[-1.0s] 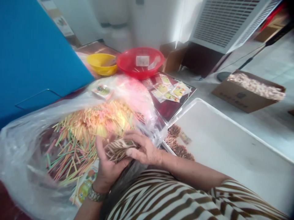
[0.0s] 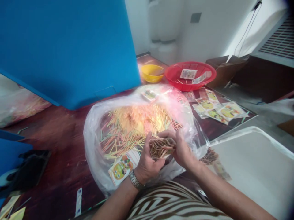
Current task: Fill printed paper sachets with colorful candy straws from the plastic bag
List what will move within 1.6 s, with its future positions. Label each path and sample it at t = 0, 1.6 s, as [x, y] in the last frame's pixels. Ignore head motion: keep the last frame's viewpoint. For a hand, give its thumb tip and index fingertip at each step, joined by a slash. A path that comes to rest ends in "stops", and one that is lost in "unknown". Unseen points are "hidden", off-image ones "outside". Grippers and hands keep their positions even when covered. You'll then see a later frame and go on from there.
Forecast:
stack of filled sachets: [162, 148] [186, 147]
left hand: [165, 156]/[150, 132] [179, 150]/[181, 134]

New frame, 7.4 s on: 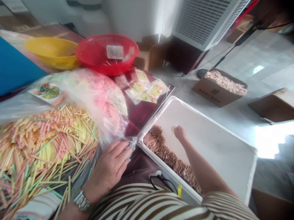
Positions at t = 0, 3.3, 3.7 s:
clear plastic bag of candy straws: [51, 141] [51, 141] [74, 149]
left hand: [127, 158]/[133, 150] [121, 173]/[122, 159] outside

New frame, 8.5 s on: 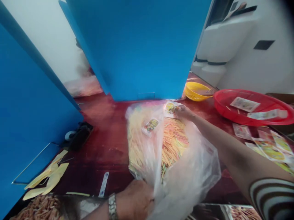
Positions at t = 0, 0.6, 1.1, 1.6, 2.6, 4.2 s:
clear plastic bag of candy straws: [168, 153] [174, 143] [182, 147] [195, 153] [178, 148] [175, 149]
small stack of printed sachets: [150, 126] [150, 126] [150, 126] [150, 126] [150, 126] [136, 114]
stack of empty printed sachets: hidden [162, 102] [189, 104] [233, 145] [190, 183] [190, 183]
left hand: [155, 203]/[152, 210] [187, 157]/[188, 160] [189, 158]/[188, 171] [165, 164]/[168, 152] [147, 162]/[146, 161] [138, 117]/[131, 111]

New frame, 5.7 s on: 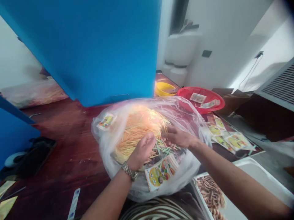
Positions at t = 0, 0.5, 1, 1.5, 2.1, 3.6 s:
printed paper sachet: hidden hidden hidden hidden [157, 161] [166, 148]
small bunch of candy straws: hidden [139, 130] [154, 137] [173, 136] [172, 147] hidden
left hand: [157, 138]/[161, 138] [142, 125]/[145, 128] [157, 141]/[157, 141] [162, 154]/[161, 144] [155, 154]/[153, 157] [159, 155]/[161, 144]
right hand: [162, 137]/[164, 138] [158, 134]/[157, 130] [159, 136]/[156, 135] [174, 141]/[171, 144] [176, 144]/[176, 149] [180, 145]/[174, 136]

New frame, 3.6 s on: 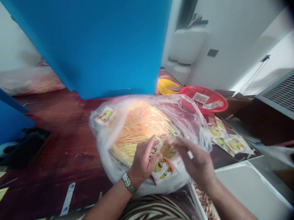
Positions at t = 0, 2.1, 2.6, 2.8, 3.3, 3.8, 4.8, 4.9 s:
printed paper sachet: [168, 149] [185, 123] stops
small bunch of candy straws: hidden hidden [165, 135] [156, 136] [154, 130] [159, 132] [177, 150] [180, 148]
left hand: [160, 155]/[162, 143] [163, 175]/[164, 162] [172, 135]/[174, 138] [169, 134]/[172, 134] [153, 124]/[155, 128] [153, 124]/[154, 128] [165, 168]/[160, 161] [163, 165]/[159, 162]

